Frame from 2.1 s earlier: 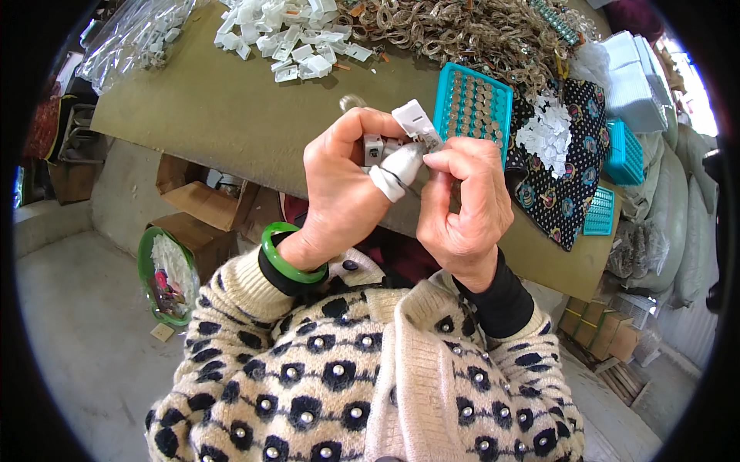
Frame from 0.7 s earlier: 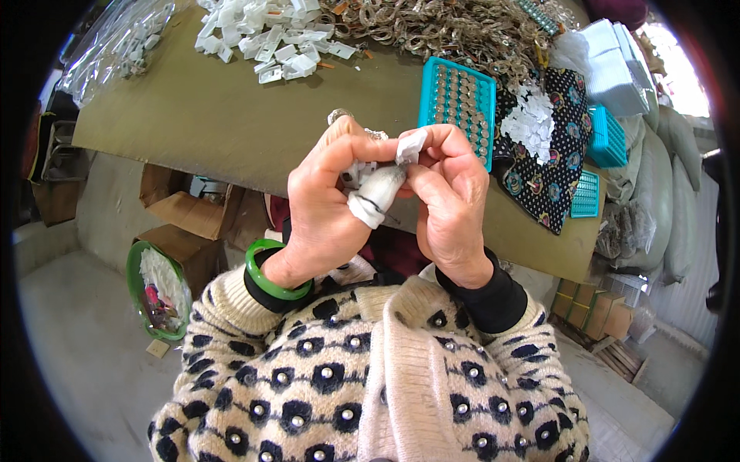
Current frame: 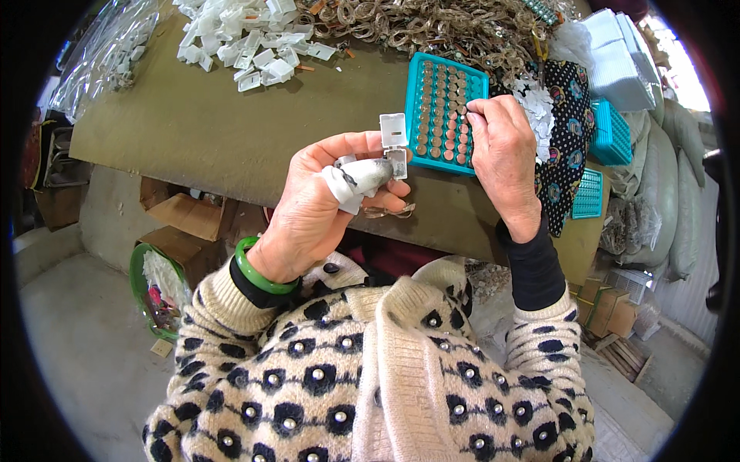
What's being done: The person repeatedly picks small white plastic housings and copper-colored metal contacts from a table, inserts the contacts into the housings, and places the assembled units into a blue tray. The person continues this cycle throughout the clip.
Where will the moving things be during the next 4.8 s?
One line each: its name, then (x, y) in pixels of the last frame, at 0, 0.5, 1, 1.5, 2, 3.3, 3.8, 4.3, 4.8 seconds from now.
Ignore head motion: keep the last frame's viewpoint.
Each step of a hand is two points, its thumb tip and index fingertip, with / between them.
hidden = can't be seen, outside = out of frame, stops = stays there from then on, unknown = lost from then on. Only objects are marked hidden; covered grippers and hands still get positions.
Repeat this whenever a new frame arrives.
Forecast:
white hinged plastic housing: (394, 146) (406, 149) (404, 146) (404, 145) (402, 146) (409, 140) (413, 145) (410, 144) (402, 134)
closed white plastic housings: (346, 163) (357, 163) (355, 160) (353, 162) (349, 163) (357, 163) (359, 168) (356, 185) (352, 183)
small round button cell: hidden hidden hidden (477, 128) (475, 130) (410, 161) hidden hidden hidden
small round button cell: hidden hidden hidden hidden hidden hidden hidden (463, 125) (420, 146)
left hand: (333, 124)/(386, 145) (384, 154)/(399, 143) (383, 154)/(397, 139) (385, 155)/(398, 136) (387, 161)/(398, 137) (401, 164)/(404, 142) (403, 165)/(406, 147) (378, 153)/(398, 139) (374, 149)/(394, 127)
right hand: (470, 117)/(472, 108) (492, 124)/(487, 115) (486, 128)/(480, 121) (488, 123)/(485, 115) (486, 127)/(488, 120) (418, 165)/(421, 157) (421, 175)/(422, 166) (477, 130)/(469, 113) (426, 152)/(426, 136)

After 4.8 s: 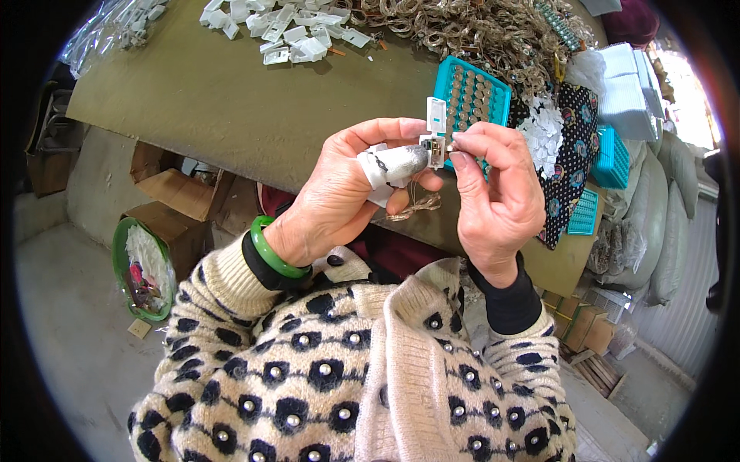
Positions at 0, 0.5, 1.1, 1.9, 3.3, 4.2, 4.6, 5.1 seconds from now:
white hinged plastic housing: (435, 132) (433, 133) (428, 115) (441, 161) (449, 200) (432, 183) (422, 174) (419, 175)
coiled wire with metal contact: (419, 204) (413, 202) (408, 201) (410, 226) (455, 222) (414, 225) (416, 214) (411, 203)
closed white plastic housings: (378, 173) (382, 191) (385, 185) (379, 163) (425, 185) (383, 213) (374, 210) (373, 206)
small round button cell: (451, 147) (432, 145) (434, 157) (436, 174) hidden hidden hidden hidden
small white plastic tab: hidden hidden hidden hidden hidden (455, 181) (436, 175) (429, 173)
left hand: (406, 142)/(425, 124) (406, 143)/(424, 130) (403, 134)/(418, 114) (411, 163)/(425, 150) (437, 193)/(448, 178) (407, 161)/(436, 150) (403, 153)/(419, 138) (403, 161)/(418, 153)
right hand: (454, 153)/(459, 138) (441, 145)/(445, 135) (429, 181)/(434, 145) (456, 146)/(463, 131) (541, 187)/(542, 178) (461, 181)/(469, 178) (440, 176)/(448, 174) (433, 181)/(440, 175)

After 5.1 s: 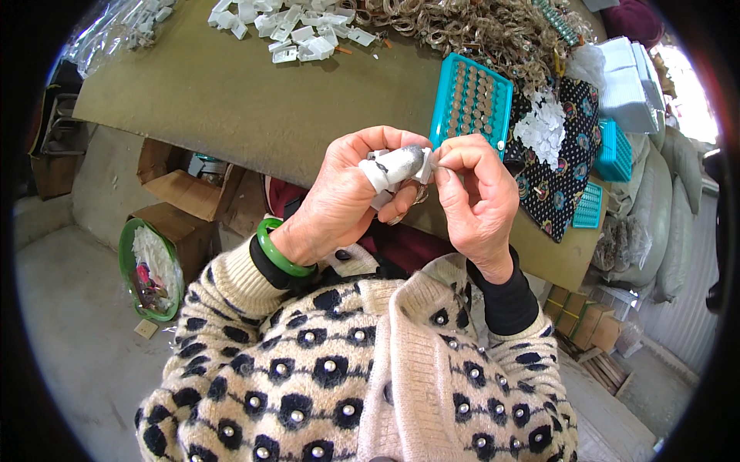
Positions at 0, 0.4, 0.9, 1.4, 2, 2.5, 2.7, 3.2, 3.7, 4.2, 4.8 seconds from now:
white hinged plastic housing: hidden hidden hidden hidden hidden hidden hidden (249, 24) (206, 21) (139, 37) (314, 89)
closed white plastic housings: (382, 198) (373, 153) hidden hidden hidden hidden hidden hidden hidden hidden hidden
left hand: (410, 153)/(424, 146) (423, 170)/(415, 150) unknown
right hand: (439, 173)/(446, 167) (439, 176)/(449, 174) (448, 191)/(457, 187) (444, 194)/(452, 189) (429, 203)/(434, 198) (419, 207)/(423, 202) (427, 210)/(432, 203) (417, 210)/(423, 204) (418, 209)/(423, 204) (469, 90)/(471, 89) (478, 10)/(482, 5)

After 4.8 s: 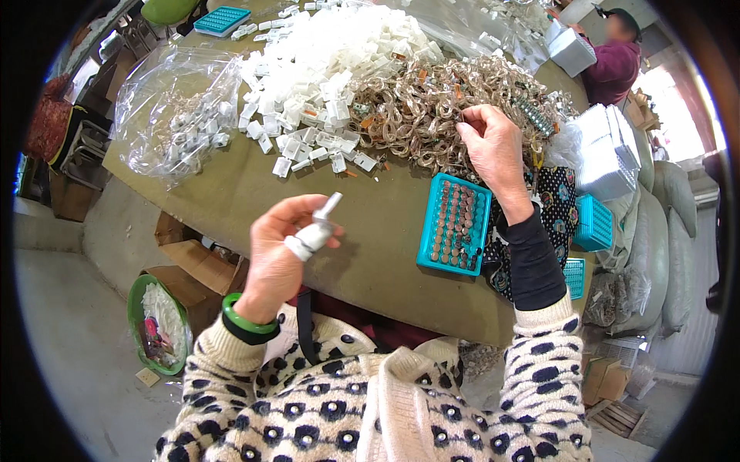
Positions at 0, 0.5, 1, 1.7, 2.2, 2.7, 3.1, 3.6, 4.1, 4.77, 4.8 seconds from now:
white hinged plastic housing: (327, 210) (371, 196) (393, 207) (382, 228) (372, 230) (378, 231) (375, 233) (376, 239) (385, 234) (398, 231) (399, 231)
coiled wire with metal contact: (460, 121) (465, 141) (406, 191) (395, 243) (397, 242) (401, 246) (399, 247) (397, 251) (418, 284) (428, 290) (429, 292)
left hand: (325, 225)/(325, 199) (378, 212)/(376, 192) (400, 225)/(388, 198) (384, 238)/(382, 211) (385, 242)/(377, 219) (387, 242)/(379, 220) (386, 242)/(381, 222) (383, 247)/(384, 226) (380, 243)/(386, 225) (380, 248)/(395, 221) (379, 248)/(396, 219)
right hand: (461, 122)/(465, 116) (467, 146)/(466, 138) (422, 216)/(416, 210) (407, 245)/(403, 211) (403, 243)/(407, 231) (407, 247)/(411, 236) (411, 250)/(412, 249) (407, 257)/(406, 253) (428, 252)/(432, 244) stops

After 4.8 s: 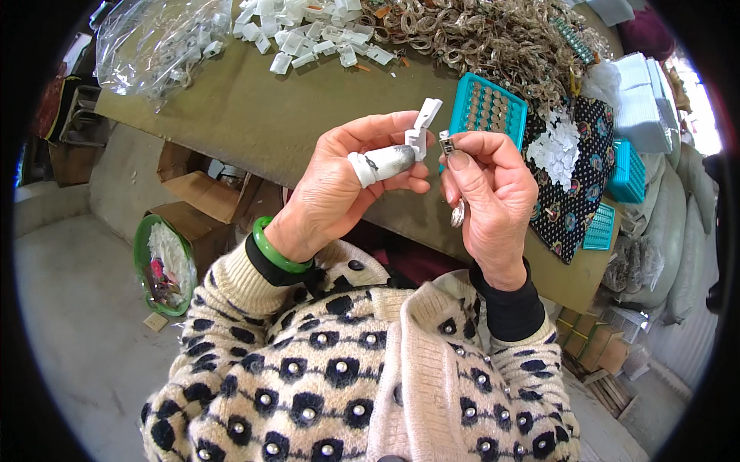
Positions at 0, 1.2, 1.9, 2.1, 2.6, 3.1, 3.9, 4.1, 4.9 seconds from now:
white hinged plastic housing: (422, 128) (408, 133) (393, 126) (394, 117) (438, 155) (425, 157) (433, 162) (443, 160) (451, 159)
coiled wire with metal contact: (458, 208) (429, 160) (417, 198) (405, 192) (420, 196) (436, 201) (427, 221) hidden hidden
left hand: (397, 147)/(418, 116) (408, 158)/(399, 130) (386, 132)/(398, 111) (386, 132)/(402, 105) (419, 182)/(430, 156) (403, 172)/(424, 149) (427, 175)/(437, 161) (432, 173)/(442, 155) (444, 179)/(450, 151)
right hand: (453, 154)/(456, 147) (438, 173)/(432, 166) (423, 171)/(432, 165) (422, 171)/(432, 161) (431, 167)/(429, 153) (510, 159)/(511, 148) (512, 172)/(514, 161) (503, 172)/(502, 159) (505, 170)/(507, 167)

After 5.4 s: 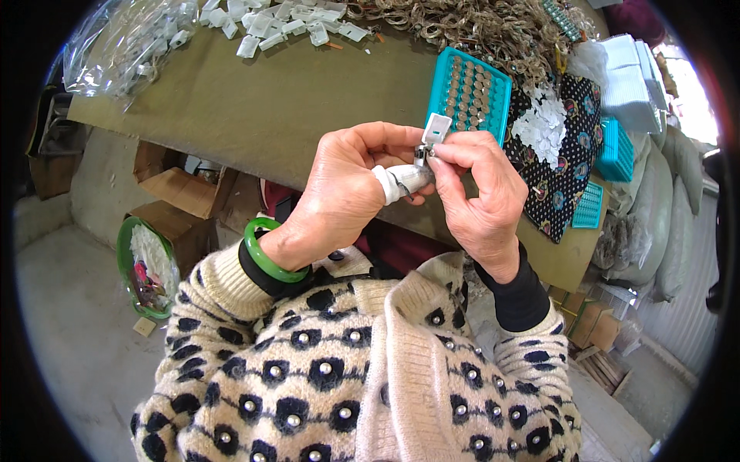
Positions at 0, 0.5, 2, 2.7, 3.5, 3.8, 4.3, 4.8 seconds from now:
white hinged plastic housing: (431, 139) (422, 150) (449, 150) (445, 148) (449, 164) (446, 182) (432, 162) (421, 164)
coiled wire with metal contact: hidden (412, 214) (442, 211) (436, 204) hidden hidden hidden (432, 196)
left hand: (424, 168)/(429, 139) (418, 164)/(417, 149) (420, 166)/(433, 147) (421, 167)/(431, 150) (423, 166)/(427, 143) (432, 169)/(427, 168) (409, 159)/(415, 141) (409, 163)/(417, 145)
right hand: (435, 159)/(442, 149) (495, 158)/(496, 147) (450, 169)/(459, 159) (446, 157)/(447, 111) (443, 179)/(454, 148) (428, 186)/(445, 152) (456, 195)/(470, 159) (513, 134)/(518, 128)

